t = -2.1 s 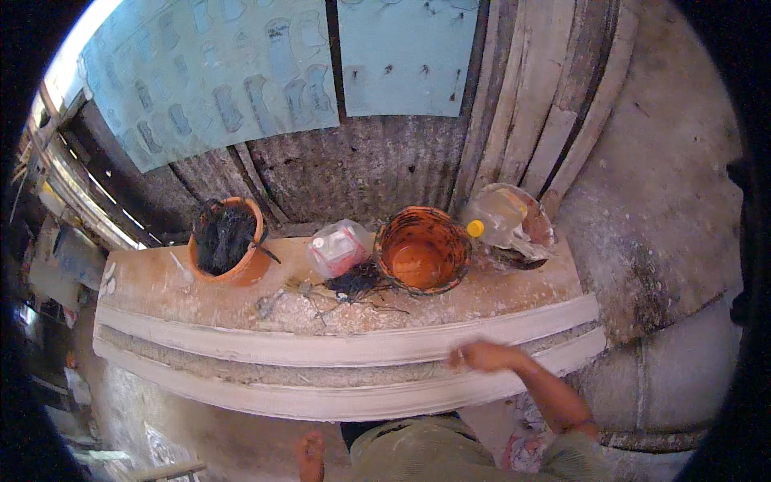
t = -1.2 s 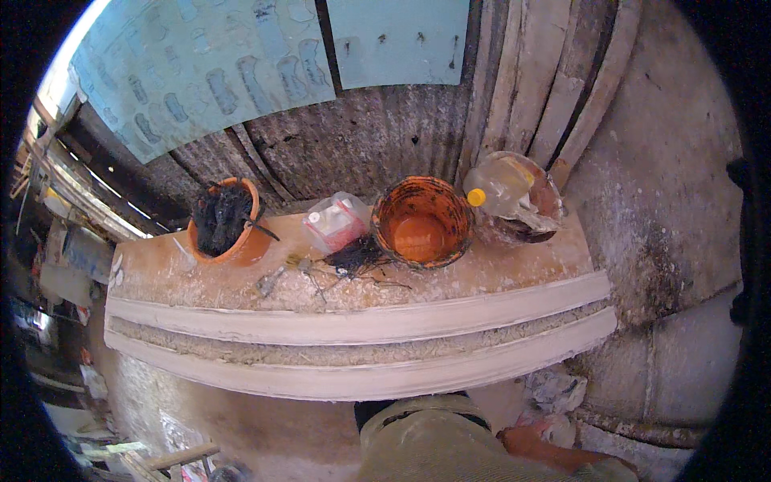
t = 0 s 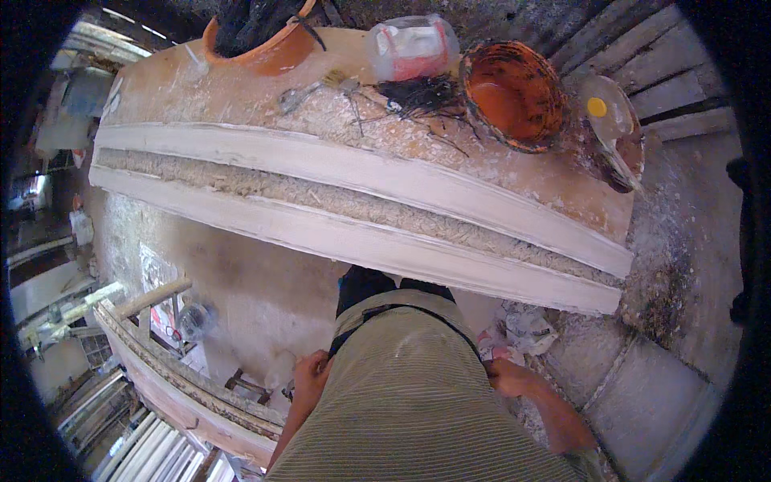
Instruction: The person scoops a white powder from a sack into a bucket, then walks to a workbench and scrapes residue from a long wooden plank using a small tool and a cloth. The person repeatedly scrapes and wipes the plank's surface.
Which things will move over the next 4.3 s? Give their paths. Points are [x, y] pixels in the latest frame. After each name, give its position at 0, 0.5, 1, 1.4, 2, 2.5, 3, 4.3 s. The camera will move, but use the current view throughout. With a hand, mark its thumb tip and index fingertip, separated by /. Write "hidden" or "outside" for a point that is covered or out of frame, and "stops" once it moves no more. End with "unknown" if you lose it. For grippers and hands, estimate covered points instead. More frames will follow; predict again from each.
left hand: [335, 359]/[331, 358] [356, 341]/[348, 340] [359, 348]/[351, 349] [346, 365]/[345, 358] [357, 398]/[352, 385] [333, 399]/[332, 390] [347, 403]/[348, 392] [338, 295]/[335, 298]
right hand: [483, 385]/[476, 383] [451, 326]/[456, 325] [434, 315]/[433, 312] [433, 316]/[431, 314] [428, 314]/[426, 310] [442, 343]/[442, 335] [489, 369]/[484, 356] [452, 312]/[459, 311]

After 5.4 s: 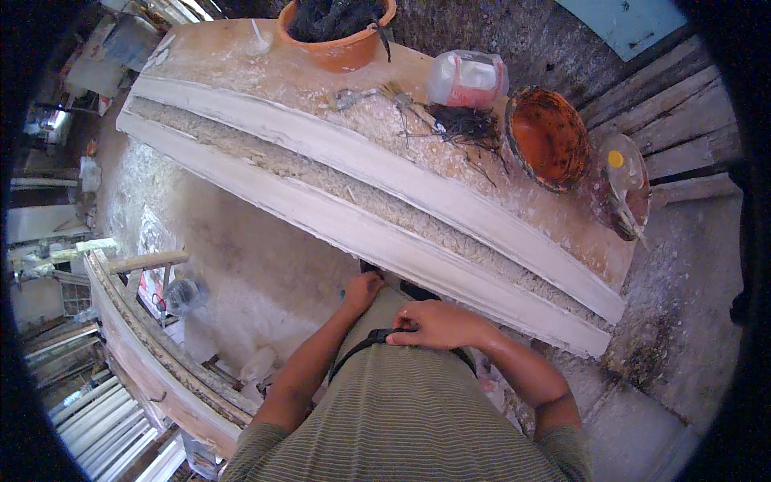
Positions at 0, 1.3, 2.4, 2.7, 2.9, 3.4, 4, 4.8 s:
left hand: [382, 284]/[380, 282] [330, 396]/[333, 395] [361, 289]/[358, 283] [379, 299]/[379, 291] [377, 293]/[377, 286] [325, 261]/[330, 257] [344, 116]/[380, 114] [343, 231]/[304, 150]
right hand: [389, 344]/[404, 333] [486, 396]/[483, 394] [457, 288]/[459, 279] [432, 348]/[420, 341] [429, 288]/[421, 282] [517, 143]/[523, 136] [551, 133]/[550, 139] [327, 306]/[297, 168]

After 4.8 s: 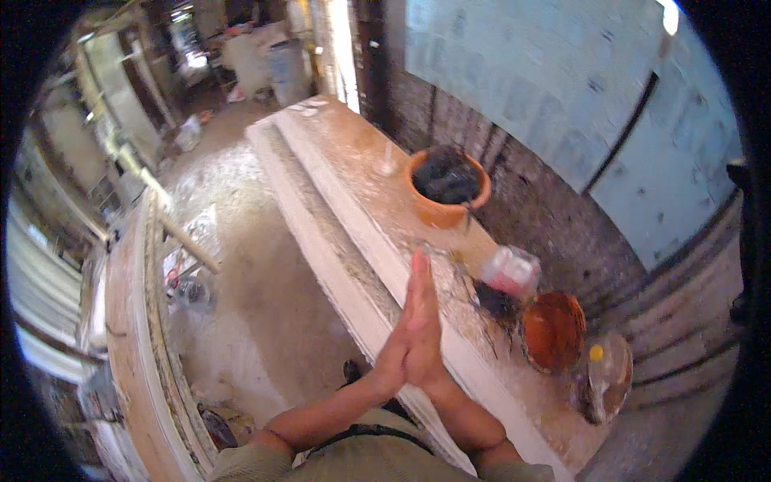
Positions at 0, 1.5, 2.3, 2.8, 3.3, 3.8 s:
left hand: [405, 316]/[401, 270] [125, 197]/[131, 199] [175, 153]/[185, 151] [168, 148]/[181, 144] [165, 192]/[167, 193] [155, 235]/[150, 244]
right hand: [385, 339]/[402, 277] [139, 218]/[141, 217] [174, 154]/[178, 146] [170, 156]/[176, 148] [257, 149]/[267, 140] [313, 117]/[317, 113]

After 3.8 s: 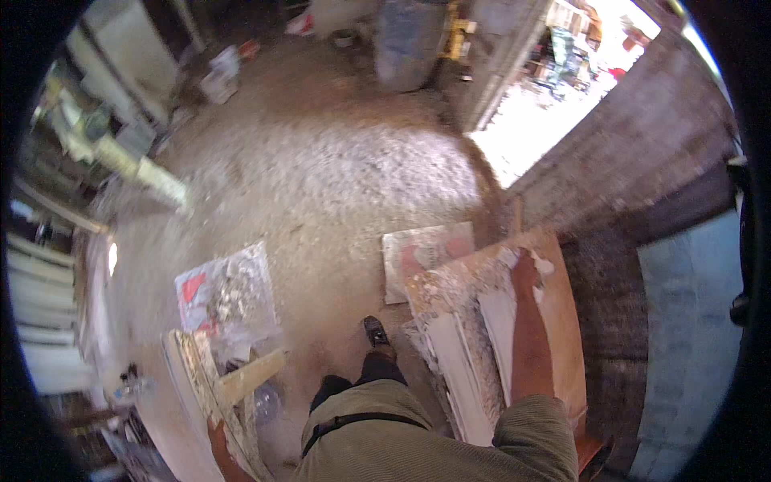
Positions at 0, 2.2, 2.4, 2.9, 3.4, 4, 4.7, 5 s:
left hand: [223, 417]/[211, 413] [186, 401]/[185, 405] [187, 392]/[186, 396] [189, 396]/[189, 398] [191, 399]/[192, 401] [210, 415]/[208, 431] [223, 415]/[210, 431] [218, 413]/[207, 429]
right hand: [517, 265]/[521, 253] [193, 312]/[193, 311] [191, 312]/[190, 309] [186, 318]/[183, 315] [173, 323]/[170, 319] [179, 320]/[179, 316] [180, 317]/[181, 314] [179, 313]/[180, 310]

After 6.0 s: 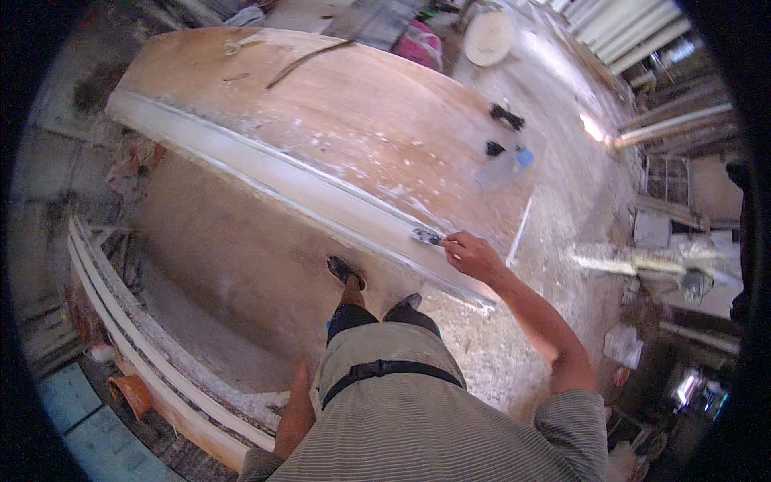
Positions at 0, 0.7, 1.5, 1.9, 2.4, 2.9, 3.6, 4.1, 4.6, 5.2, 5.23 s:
small metal scraper with dark handle: [429, 237] [313, 177] [161, 109] [143, 100] [126, 95] [124, 95] [124, 94] [109, 96] [119, 94] [129, 95] [131, 95]
left hand: [306, 353]/[304, 352] [270, 340]/[273, 344] [186, 275]/[189, 274] [176, 260]/[182, 262] [122, 215]/[126, 216] [129, 201]/[132, 204] [99, 142]/[103, 143] [108, 99]/[114, 95] [112, 97]/[116, 96] [125, 98]/[128, 95] [126, 99]/[130, 96]
right hand: [449, 253]/[447, 245] [333, 184]/[328, 178] [166, 109]/[168, 107] [147, 101]/[148, 98] [129, 95]/[130, 94] [126, 97]/[127, 95] [123, 96]/[127, 94] [105, 104]/[110, 93] [120, 145]/[127, 145] [121, 141]/[125, 138] [120, 141]/[125, 138]

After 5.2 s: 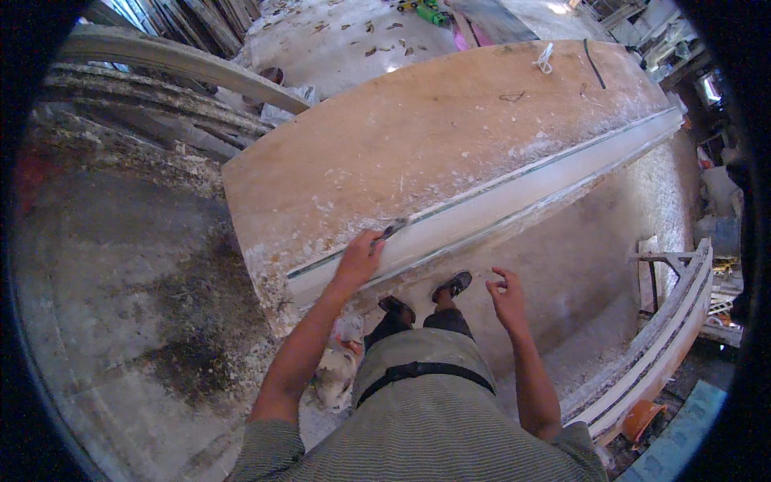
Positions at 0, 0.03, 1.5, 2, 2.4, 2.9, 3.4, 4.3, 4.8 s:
small metal scraper with dark handle: [392, 229] [400, 225] [526, 163] [583, 141] [541, 158] [603, 139] [625, 133] [628, 128] [640, 122]
left hand: [382, 243]/[378, 235] [392, 240]/[388, 232] [519, 174]/[517, 165] [578, 150]/[577, 142] [540, 169]/[533, 165] [596, 141]/[596, 135] [621, 137]/[618, 134] [597, 143]/[594, 138] [617, 141]/[615, 132]
right hand: [489, 284]/[495, 271] [489, 284]/[496, 270] [564, 308]/[570, 302] [597, 286]/[602, 281] [619, 270]/[622, 265] [625, 230]/[626, 225] [618, 147]/[609, 149] [623, 131]/[624, 133] [637, 124]/[632, 127]

